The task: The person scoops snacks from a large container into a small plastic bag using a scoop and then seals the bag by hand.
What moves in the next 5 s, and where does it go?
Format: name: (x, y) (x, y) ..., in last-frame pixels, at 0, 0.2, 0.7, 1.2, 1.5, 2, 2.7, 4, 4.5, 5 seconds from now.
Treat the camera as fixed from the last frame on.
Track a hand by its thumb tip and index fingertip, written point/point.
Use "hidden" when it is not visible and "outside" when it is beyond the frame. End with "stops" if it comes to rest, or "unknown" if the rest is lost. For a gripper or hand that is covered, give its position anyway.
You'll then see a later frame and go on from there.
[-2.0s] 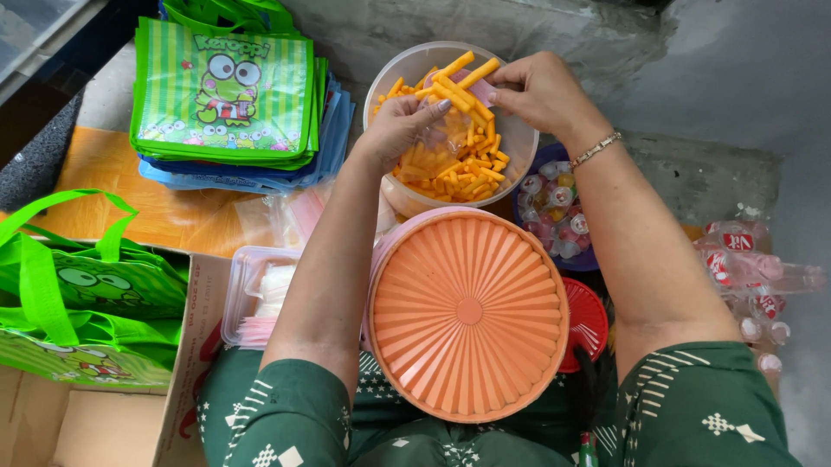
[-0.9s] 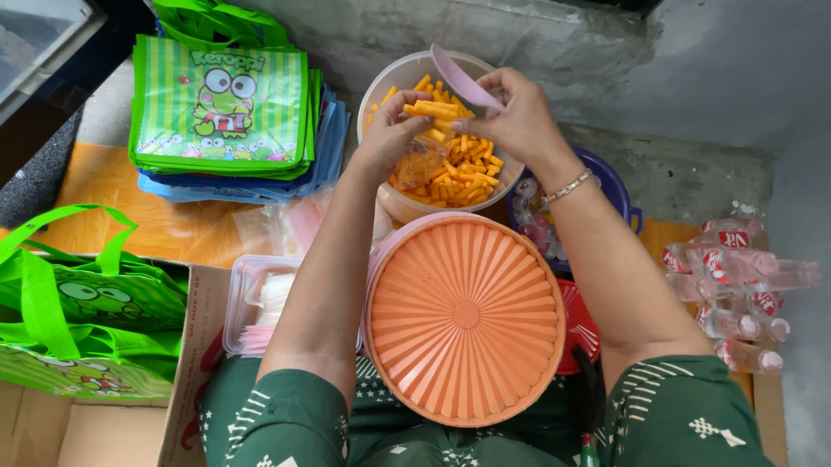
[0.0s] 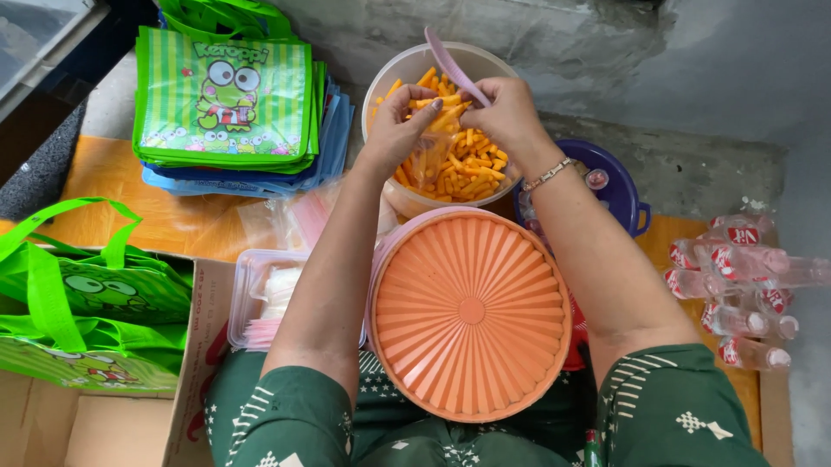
pink plastic scoop: (467, 83) (460, 93) (468, 90) (466, 99) (462, 96) (461, 96) (449, 108) (487, 86) (497, 83) (556, 119)
small clear zip bag of snacks: (434, 145) (429, 150) (435, 147) (436, 151) (436, 150) (443, 151) (445, 162) (452, 132) (456, 114) (486, 173)
left hand: (439, 103)/(435, 103) (449, 114)/(437, 106) (441, 109)/(435, 103) (444, 119)/(437, 103) (441, 120)/(437, 102) (441, 136)/(441, 121) (440, 141)/(431, 146) (436, 124)/(433, 122) (440, 78)/(436, 89) (485, 125)/(478, 99)
right hand: (459, 121)/(457, 106) (449, 123)/(450, 117) (455, 109)/(456, 114) (458, 123)/(469, 121) (457, 124)/(463, 126) (467, 124)/(467, 130) (463, 127)/(477, 137) (476, 107)/(479, 114) (482, 124)/(492, 94) (525, 158)/(555, 158)

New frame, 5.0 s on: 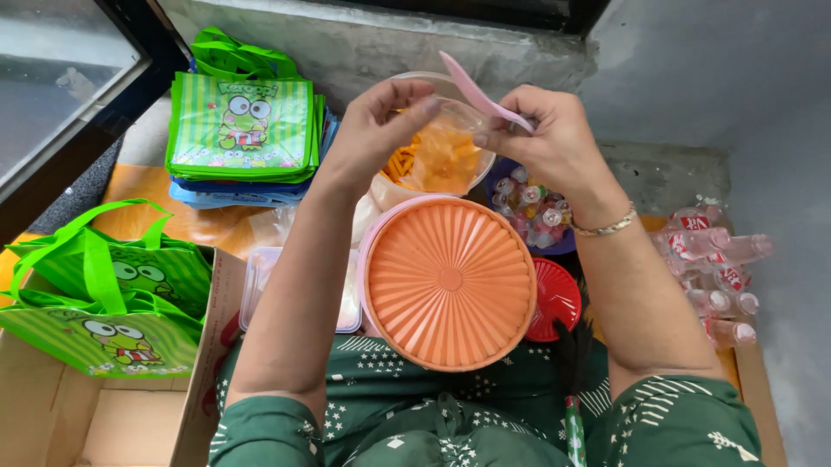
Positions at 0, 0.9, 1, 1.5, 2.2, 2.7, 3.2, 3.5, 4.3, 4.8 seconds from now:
pink plastic scoop: (491, 105) (572, 352) (559, 362) (563, 403) (563, 413) (558, 397) (532, 362) (512, 344) (477, 272) (465, 252)
small clear zip bag of snacks: (444, 148) (488, 365) (489, 390) (490, 439) (501, 450) (488, 433) (492, 413) (485, 392) (452, 331) (430, 315)
left hand: (435, 105)/(434, 95) (503, 405)/(499, 356) (503, 433)/(507, 382) outside/(496, 409) (481, 436)/(494, 428) (480, 446)/(480, 410) (502, 413)/(512, 389) (511, 374)/(510, 331) (465, 335)/(478, 294) (434, 310)/(444, 284)
right hand: (473, 137)/(494, 134) (539, 373)/(544, 360) (537, 377)/(539, 367) (553, 415)/(552, 414) (586, 422)/(569, 430) (553, 404)/(555, 403) (511, 403)/(498, 358) (504, 366)/(501, 343) (468, 282)/(466, 276) (462, 277)/(458, 241)

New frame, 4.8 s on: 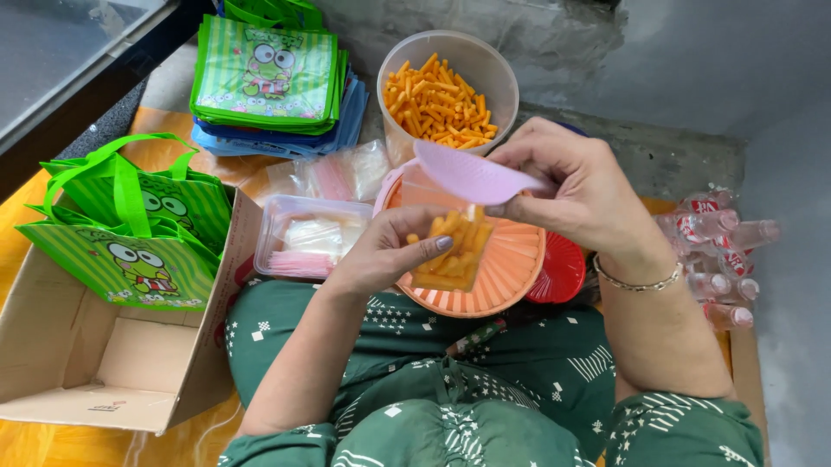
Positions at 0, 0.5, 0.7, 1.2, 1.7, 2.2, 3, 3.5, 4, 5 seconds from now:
pink plastic scoop: (491, 179) (492, 98) (472, 79) (452, 122) (445, 124) (445, 108) (515, 40) (503, 66) (497, 80) (488, 41)
small clear zip bag of snacks: (449, 244) (375, 158) (368, 148) (368, 149) (364, 153) (368, 144) (432, 88) (434, 100) (434, 109) (442, 88)
left hand: (451, 244)/(463, 220) (374, 159)/(384, 143) (370, 149)/(377, 133) (374, 150)/(377, 134) (371, 155)/(374, 140) (375, 147)/(377, 131) (438, 94)/(448, 91) (445, 92)/(455, 93) (443, 77)/(457, 85) (445, 69)/(447, 69)
right hand: (485, 203)/(485, 168) (504, 102)/(504, 96) (484, 81)/(481, 87) (455, 116)/(452, 118) (450, 124)/(443, 119) (456, 109)/(449, 102) (530, 36)/(517, 34) (516, 62)/(500, 60) (507, 71)/(492, 77) (492, 38)/(485, 37)

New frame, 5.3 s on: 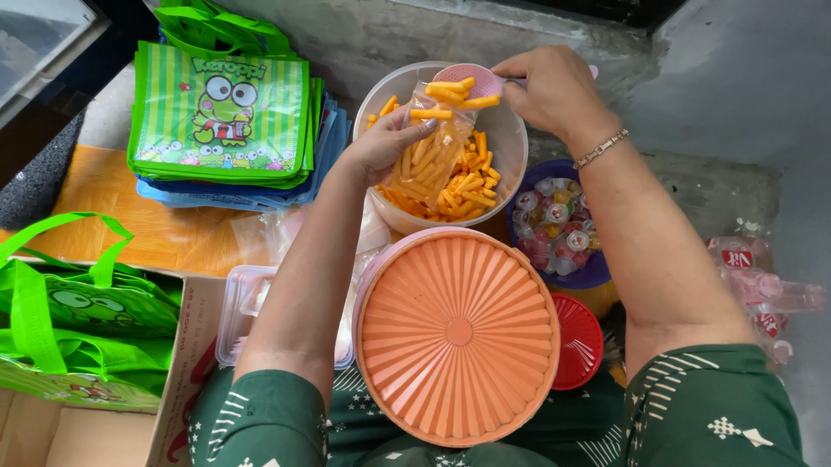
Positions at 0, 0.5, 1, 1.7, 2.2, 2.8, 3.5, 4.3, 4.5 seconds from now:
pink plastic scoop: (491, 84) (480, 94) (460, 80) (464, 76) (474, 81) (502, 75) (508, 75) (453, 92) (463, 93)
left hand: (436, 122)/(442, 119) (442, 132)/(453, 116) (425, 102)/(427, 96) (423, 103)/(436, 99) (420, 102)/(441, 101) (433, 122)/(446, 109) (432, 119)/(435, 114) (444, 133)/(445, 125) (444, 132)/(441, 133)
right hand: (506, 84)/(493, 76) (499, 89)/(482, 96) (482, 84)/(468, 74) (469, 98)/(471, 88) (463, 106)/(485, 97) (487, 104)/(517, 78) (500, 103)/(523, 66) (493, 102)/(485, 101) (466, 122)/(476, 90)

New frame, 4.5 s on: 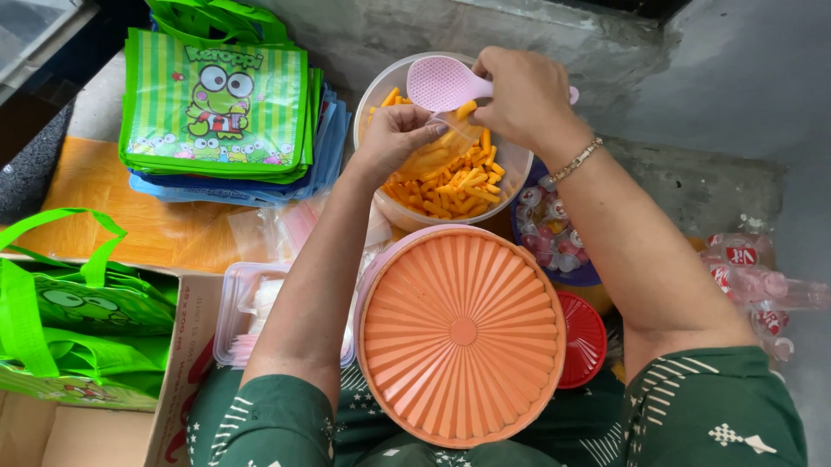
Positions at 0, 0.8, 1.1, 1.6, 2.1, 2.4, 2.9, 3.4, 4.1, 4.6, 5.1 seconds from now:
pink plastic scoop: (465, 86) (469, 58) (463, 73) (452, 74) (470, 68) (441, 97) (435, 106) (444, 125) (454, 108) (459, 97) (454, 105)
small clear zip bag of snacks: (439, 145) (439, 142) (439, 142) (434, 141) (433, 136) (426, 154) (424, 162) (422, 158) (450, 155) (440, 150) (438, 157)
left hand: (446, 127)/(442, 128) (441, 125)/(441, 119) (444, 126)/(442, 114) (437, 120)/(439, 104) (423, 107)/(430, 105) (427, 110)/(435, 98) (428, 113)/(432, 112) (417, 107)/(436, 100) (446, 147)/(454, 105) (452, 147)/(439, 142) (454, 153)/(449, 137)
right hand: (468, 116)/(479, 83) (460, 86)/(468, 93) (454, 100)/(464, 86) (452, 94)/(444, 76) (464, 93)/(464, 97) (442, 113)/(438, 109) (432, 125)/(430, 112) (431, 146)/(432, 119) (460, 121)/(468, 122) (452, 116)/(450, 100) (448, 126)/(465, 117)

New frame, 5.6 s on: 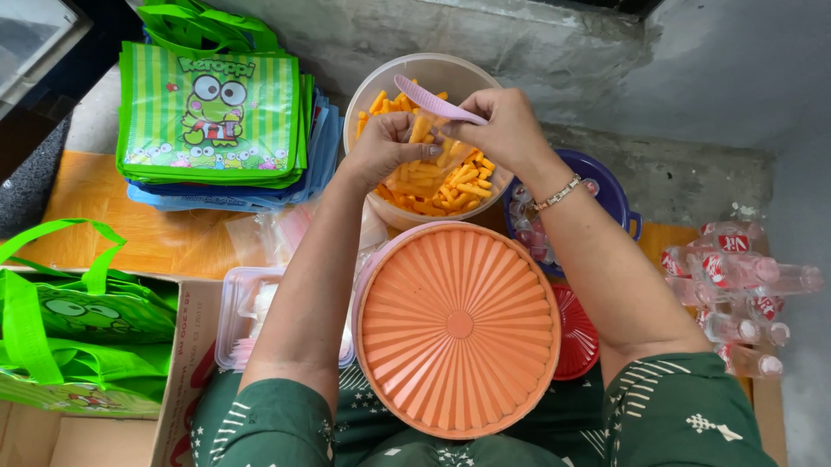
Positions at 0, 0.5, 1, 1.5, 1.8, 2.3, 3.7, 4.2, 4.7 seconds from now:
pink plastic scoop: (444, 108) (445, 104) (448, 113) (492, 174) (574, 270) (596, 295) (463, 360) stops
small clear zip bag of snacks: (431, 156) (428, 156) (431, 166) (442, 193) (348, 264) (309, 405) (377, 431) (463, 456) outside
round orange ribbed lid: (460, 324) (460, 324) (460, 324) (460, 324) (460, 324) (480, 320) (435, 158) stops
left hand: (439, 151)/(440, 137) (441, 155)/(437, 131) (428, 133)/(442, 130) (450, 173)/(448, 151) (342, 253)/(328, 234) (313, 390)/(300, 375) (371, 409)/(355, 399) (452, 450)/(453, 434) outside
right hand: (440, 128)/(452, 129) (453, 128)/(457, 123) (456, 127)/(472, 131) (477, 147)/(489, 150) (535, 249)/(560, 229) (569, 288)/(563, 281) (502, 293)/(510, 266) (564, 407)/(525, 385) outside

